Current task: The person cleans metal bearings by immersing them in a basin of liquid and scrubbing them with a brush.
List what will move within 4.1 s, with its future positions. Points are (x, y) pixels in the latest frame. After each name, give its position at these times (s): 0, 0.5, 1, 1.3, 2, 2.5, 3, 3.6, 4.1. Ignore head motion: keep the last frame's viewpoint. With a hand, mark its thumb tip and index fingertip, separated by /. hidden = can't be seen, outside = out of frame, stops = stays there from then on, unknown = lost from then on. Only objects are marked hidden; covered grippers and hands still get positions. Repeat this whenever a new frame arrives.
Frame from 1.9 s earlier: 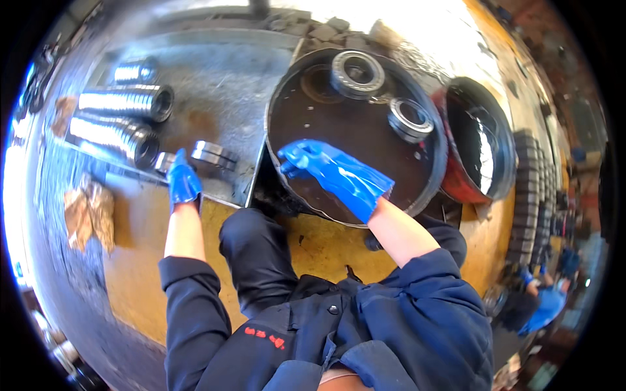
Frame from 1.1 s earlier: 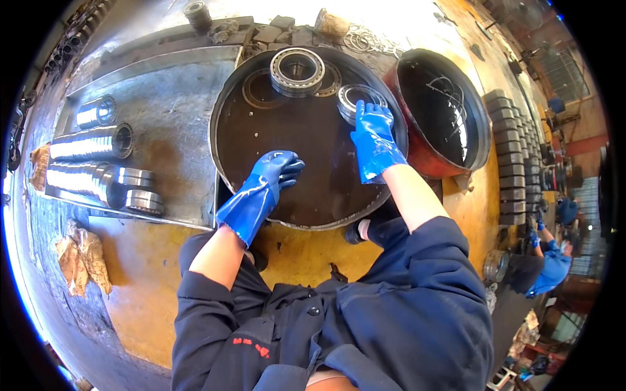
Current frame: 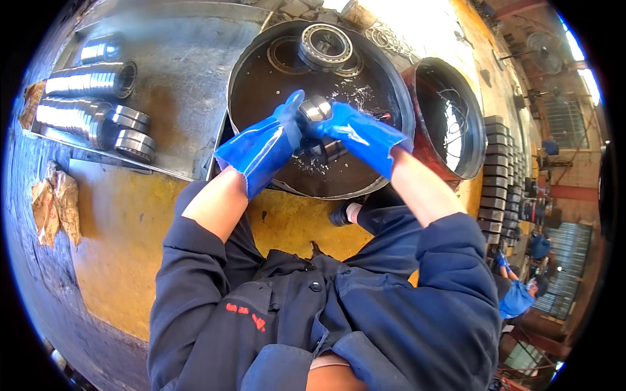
steel roller bearing: (315, 111) (295, 134) (280, 129) (277, 129) (282, 129) stops
left hand: (296, 89)/(313, 107) (299, 119)/(296, 124) (293, 136)/(270, 121) (296, 137)/(270, 116) (297, 135)/(266, 118) (297, 132)/(269, 118) stops
right hand: (310, 130)/(306, 123) (282, 159)/(281, 147) (272, 165)/(261, 150) (271, 161)/(262, 152) (269, 156)/(261, 149) (272, 166)/(264, 164) (272, 155)/(264, 154) (268, 156)/(262, 158) (272, 159)/(265, 155)

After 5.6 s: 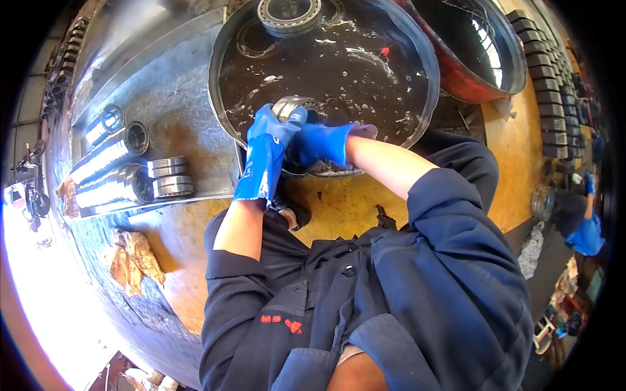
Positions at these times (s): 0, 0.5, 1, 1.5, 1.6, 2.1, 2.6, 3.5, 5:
steel roller bearing: (295, 111) (292, 113) (293, 113) (300, 109) (287, 114) (295, 112) (292, 112) (294, 119) (285, 120)
left hand: (299, 113)/(273, 111) (300, 112)/(271, 111) (298, 109)/(273, 111) (308, 106)/(281, 107) (293, 111)/(268, 114) (301, 109)/(275, 111) (297, 109)/(271, 111) (297, 104)/(277, 110) (281, 120)/(284, 125)
right hand: (285, 144)/(277, 143) (287, 147)/(284, 151) (277, 145)/(271, 144) (293, 141)/(288, 136) (286, 152)/(277, 153) (284, 151)/(277, 150) (280, 145)/(275, 144) (276, 145)/(273, 138) (305, 127)/(301, 134)

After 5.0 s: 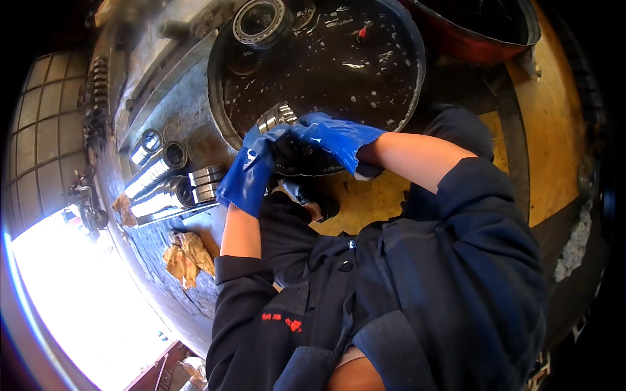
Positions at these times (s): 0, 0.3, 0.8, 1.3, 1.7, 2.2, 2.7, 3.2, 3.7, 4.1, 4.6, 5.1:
steel roller bearing: (280, 125) (279, 125) (280, 130) (283, 125) (288, 124) (287, 127) (289, 124) (291, 117) (291, 110) (291, 106) (279, 115) (294, 131)
left hand: (278, 125)/(284, 128) (279, 122)/(284, 126) (289, 140)/(243, 134) (283, 137)/(249, 123) (283, 137)/(257, 121) (276, 137)/(254, 127) (280, 136)/(257, 125) (287, 127)/(264, 116) (281, 127)/(261, 118) (283, 124)/(263, 113) (275, 122)/(259, 119) (279, 131)/(258, 122)
right hand: (292, 131)/(296, 136) (288, 131)/(297, 134) (315, 136)/(312, 130) (290, 141)/(304, 123) (286, 138)/(286, 127) (293, 148)/(313, 112) (294, 142)/(308, 109) (281, 126)/(278, 109) (291, 116)/(286, 104) (295, 107)/(292, 101) (276, 117)/(278, 108) (275, 123)/(283, 115)

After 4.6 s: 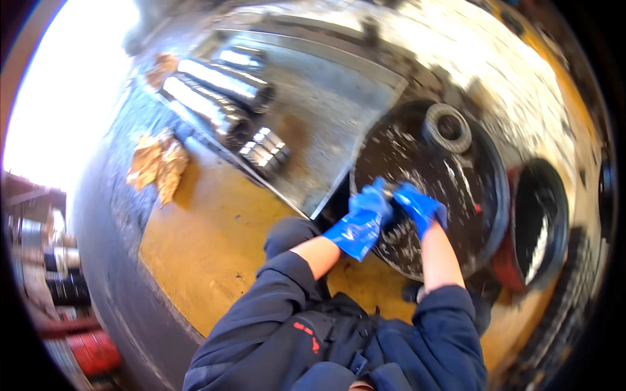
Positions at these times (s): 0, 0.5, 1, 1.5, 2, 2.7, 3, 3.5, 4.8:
steel roller bearing: (390, 195) (388, 216) (389, 213) (384, 208) (385, 208) (389, 217) (392, 212) (394, 213) (391, 219)
left hand: (389, 199)/(378, 182) (385, 207)/(376, 183) (383, 205)/(375, 180) (379, 206)/(370, 180) (378, 207)/(369, 182) (386, 206)/(376, 180) stops
right hand: (387, 194)/(387, 188) (388, 199)/(390, 198) (390, 203)/(389, 200) (390, 203)/(401, 195) (385, 210)/(396, 201) (385, 197)/(390, 200) (388, 221)/(404, 211) (387, 226)/(403, 216) (388, 201)/(387, 201)

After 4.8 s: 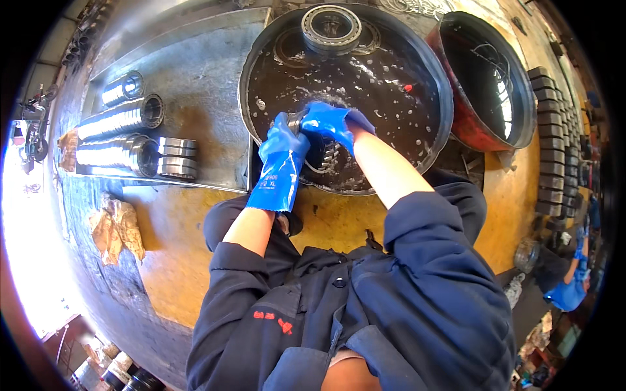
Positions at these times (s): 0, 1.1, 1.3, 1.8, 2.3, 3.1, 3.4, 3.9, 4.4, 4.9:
left hand: (300, 132)/(280, 114) (291, 134)/(275, 116) (292, 132)/(279, 111) (283, 106)/(295, 116) (284, 105)/(298, 115) (295, 112)/(307, 116) (294, 113)/(302, 123) (295, 111)/(306, 119) (292, 112)/(302, 122) (319, 127)/(289, 122)
right hand: (297, 127)/(299, 126) (337, 164)/(338, 160) (334, 155)/(332, 146) (314, 161)/(306, 151) (313, 156)/(306, 152) (327, 133)/(309, 139) (318, 112)/(314, 120) (315, 117)/(308, 125) (322, 165)/(323, 160) (324, 151)/(324, 148)

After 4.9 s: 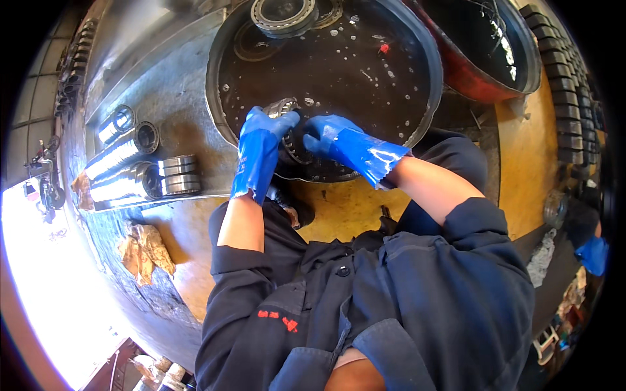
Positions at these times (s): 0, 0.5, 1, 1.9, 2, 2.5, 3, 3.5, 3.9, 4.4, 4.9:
steel roller bearing: (287, 128) (296, 114) (304, 124) (273, 134) (274, 133) (266, 132) (267, 133) (264, 126) (282, 129) (260, 130) (290, 124)
brush with red-tipped handle: (383, 49) (383, 49) (380, 52) (313, 94) (325, 91) (346, 89) (311, 96) (355, 85) (333, 78) (353, 86) (346, 71)
left hand: (296, 115)/(268, 117) (304, 133)/(280, 104) (303, 146)/(295, 105) (285, 147)/(270, 121) (284, 148)/(268, 121) (314, 113)/(309, 108) (273, 152)/(259, 122) (313, 114)/(310, 107) (285, 148)/(271, 118) (308, 118)/(304, 106) (287, 144)/(270, 110)
right hand: (306, 139)/(308, 134) (372, 70)/(379, 72) (364, 58)/(361, 64) (307, 99)/(312, 108) (318, 94)/(321, 105) (332, 94)/(336, 98) (293, 94)/(300, 108) (339, 93)/(340, 100) (317, 76)/(314, 93) (335, 90)/(332, 96) (337, 70)/(323, 84)

